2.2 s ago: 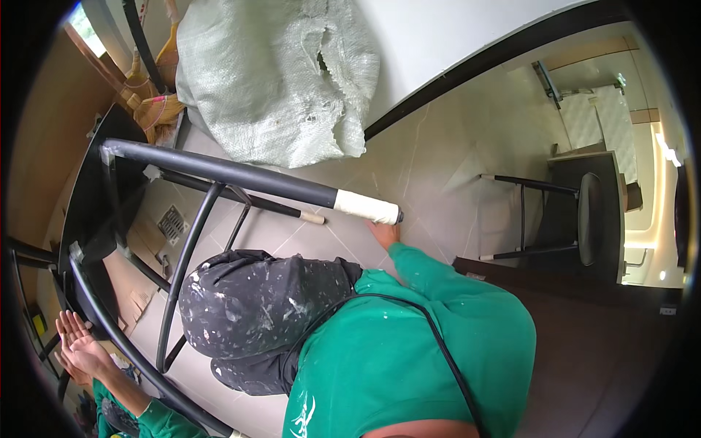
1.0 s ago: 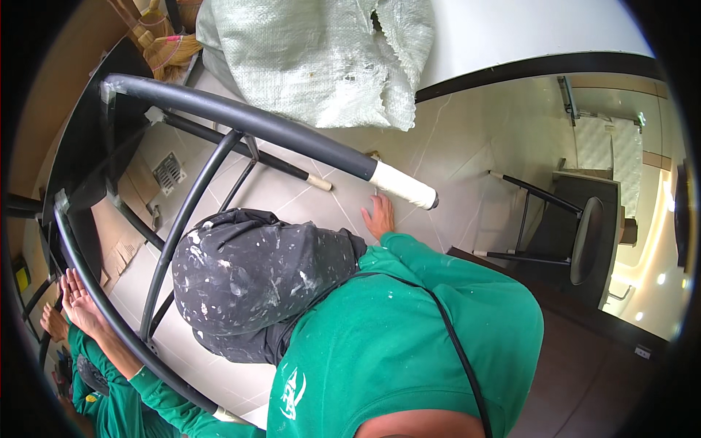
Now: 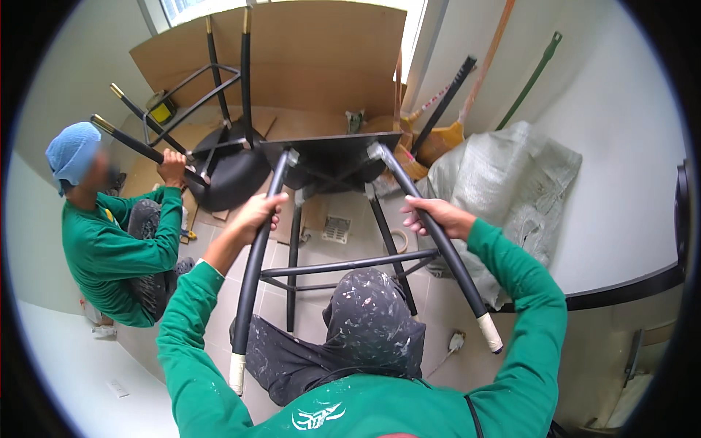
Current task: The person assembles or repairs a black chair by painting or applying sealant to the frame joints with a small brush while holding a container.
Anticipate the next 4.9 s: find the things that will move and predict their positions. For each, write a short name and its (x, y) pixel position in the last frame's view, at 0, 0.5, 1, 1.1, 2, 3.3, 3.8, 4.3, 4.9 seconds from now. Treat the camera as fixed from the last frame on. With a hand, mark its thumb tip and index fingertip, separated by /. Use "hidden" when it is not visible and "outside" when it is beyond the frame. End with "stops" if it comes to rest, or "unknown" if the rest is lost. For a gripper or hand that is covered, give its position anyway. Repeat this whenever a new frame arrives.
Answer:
black chair with taped leg tips: (334, 203) (337, 165) outside hidden (243, 37) (266, 188) (286, 164) (288, 155) (281, 162)
left hand: (284, 194)/(279, 203) (268, 170)/(256, 172) (128, 110)/(116, 84) (112, 76)/(104, 64) (288, 92)/(292, 107) (271, 251)/(294, 252) (282, 213)/(289, 217) (284, 204)/(290, 209) (286, 213)/(294, 219)
right hand: (408, 199)/(405, 212) (435, 173)/(442, 183) (576, 220)/(570, 156) (595, 250)/(612, 162) unknown

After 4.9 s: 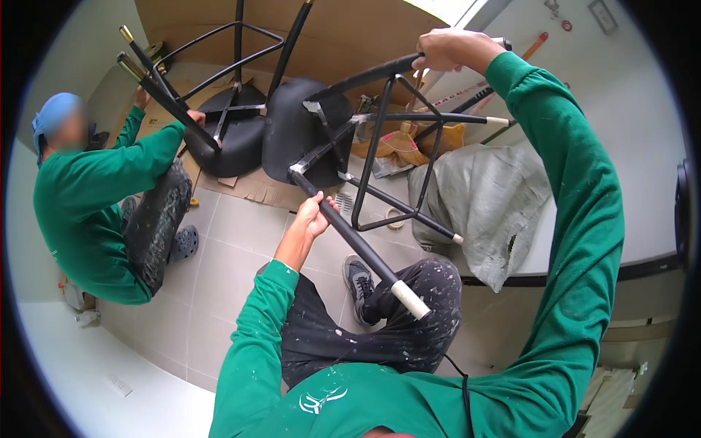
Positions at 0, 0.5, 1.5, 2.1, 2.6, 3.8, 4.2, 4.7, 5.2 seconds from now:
black chair with taped leg tips: (345, 148) (331, 152) (360, 147) (360, 160) (354, 157) (357, 179) (358, 180) (360, 181) (360, 166)
small container of white paint: (440, 311) (440, 311) (440, 311) (440, 311) (440, 311) (440, 311) (440, 311) (459, 327) (479, 343)
small thin paintbrush: (428, 324) (428, 324) (428, 324) (428, 324) (428, 324) (428, 324) (445, 332) (468, 342) (492, 352)
left hand: (320, 190)/(330, 197) (311, 208)/(313, 217) (324, 190)/(320, 197) (299, 181)/(297, 189) (327, 205)/(324, 187) (296, 227)/(282, 193) (296, 231)/(284, 197) (291, 221)/(274, 185) (381, 212)/(362, 181)
right hand: (421, 65)/(439, 63) (413, 104)/(428, 114) (427, 197)/(422, 193) (325, 254)/(328, 256) (304, 266)/(302, 272) (420, 326)/(422, 329) (425, 329)/(428, 332) (426, 313)/(437, 318) (466, 343)/(475, 349)

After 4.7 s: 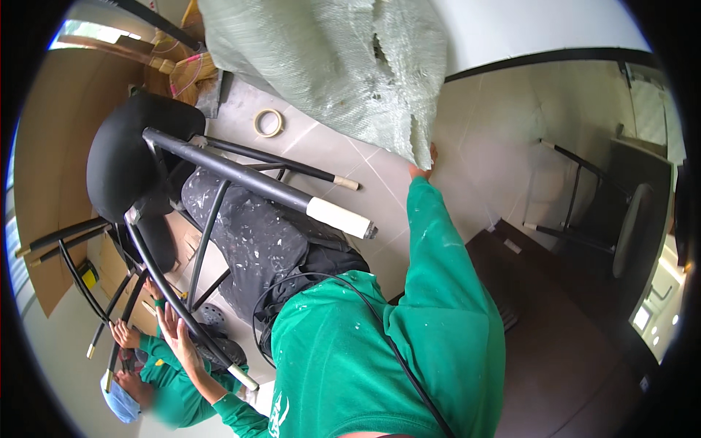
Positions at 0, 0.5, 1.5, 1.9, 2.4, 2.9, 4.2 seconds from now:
black chair with taped leg tips: (181, 192) (161, 189) stops
small container of white paint: (445, 158) (480, 175) (196, 367) (184, 340) (175, 338) (179, 340) (178, 344)
small thin paintbrush: (472, 161) (513, 164) (214, 306) (195, 292) (231, 322) (192, 308) (180, 274)
left hand: (179, 320)/(158, 306) (161, 321)/(145, 293) (175, 297)/(210, 279) (161, 301)/(187, 274) (159, 307)/(169, 277) (158, 305)/(174, 278) (156, 307)/(174, 282)
right hand: (407, 148)/(425, 142) (471, 168)/(489, 169) (238, 317)/(209, 311) (216, 305)/(196, 295) (216, 327)/(198, 308) (191, 320)/(179, 312) (180, 287)/(173, 283)

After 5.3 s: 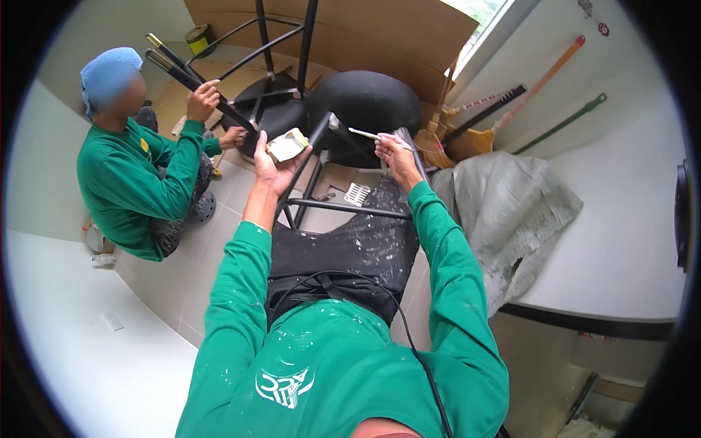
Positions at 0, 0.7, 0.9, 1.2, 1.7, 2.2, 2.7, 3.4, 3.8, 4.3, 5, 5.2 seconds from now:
small thin paintbrush: (378, 138) (357, 127) (353, 128) (352, 129) (354, 130) (350, 131) (350, 132) (353, 130) stops
right hand: (385, 137)/(379, 134) (357, 125)/(353, 122) (352, 126)/(350, 125) stops

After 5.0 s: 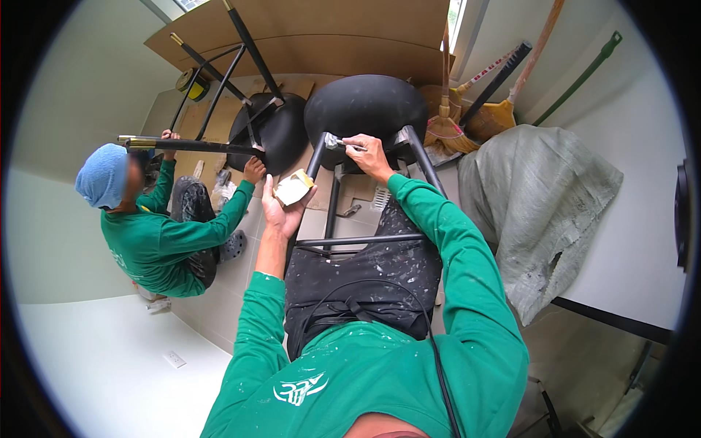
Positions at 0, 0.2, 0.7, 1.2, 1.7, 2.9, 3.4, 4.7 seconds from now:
small container of white paint: (292, 188) (292, 188) (292, 188) (292, 186) (292, 187) (308, 189) (349, 202) (322, 229)
small thin paintbrush: (350, 145) (352, 140) (349, 145) (351, 140) (352, 138) (349, 173) (373, 202) (432, 175)
left hand: (266, 174)/(300, 171) (265, 174)/(299, 171) (265, 174)/(298, 171) (266, 173)/(299, 170) (266, 174)/(299, 170) (286, 169)/(317, 168) (328, 177)/(361, 183) (306, 197)/(342, 213)
right hand: (349, 146)/(346, 140) (350, 143)/(347, 136) (349, 148)/(346, 144) (348, 144)/(346, 140) (351, 140)/(348, 133) (352, 173)/(345, 169) (371, 207)/(365, 201) (440, 187)/(430, 172)

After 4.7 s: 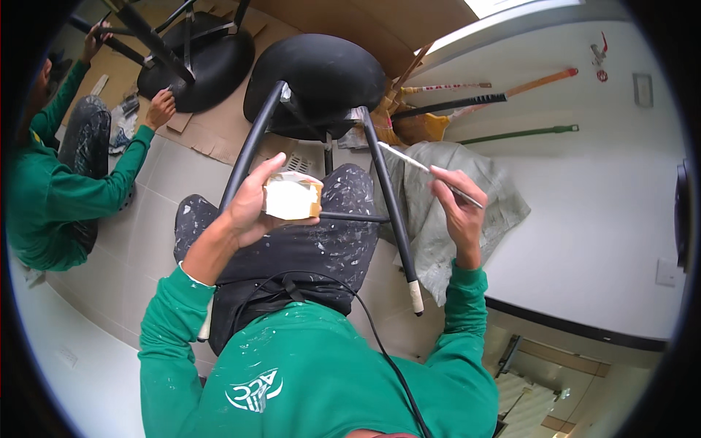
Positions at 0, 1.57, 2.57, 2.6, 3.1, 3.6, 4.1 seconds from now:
small container of white paint: (292, 197) (266, 177) stops
small thin paintbrush: (429, 173) (363, 108) stops
left hand: (281, 154)/(321, 183) (247, 142)/(286, 158) stops
right hand: (433, 186)/(429, 170) (365, 112)/(364, 107) (361, 111)/(361, 109) (361, 111)/(361, 109) (362, 111)/(362, 109) stops

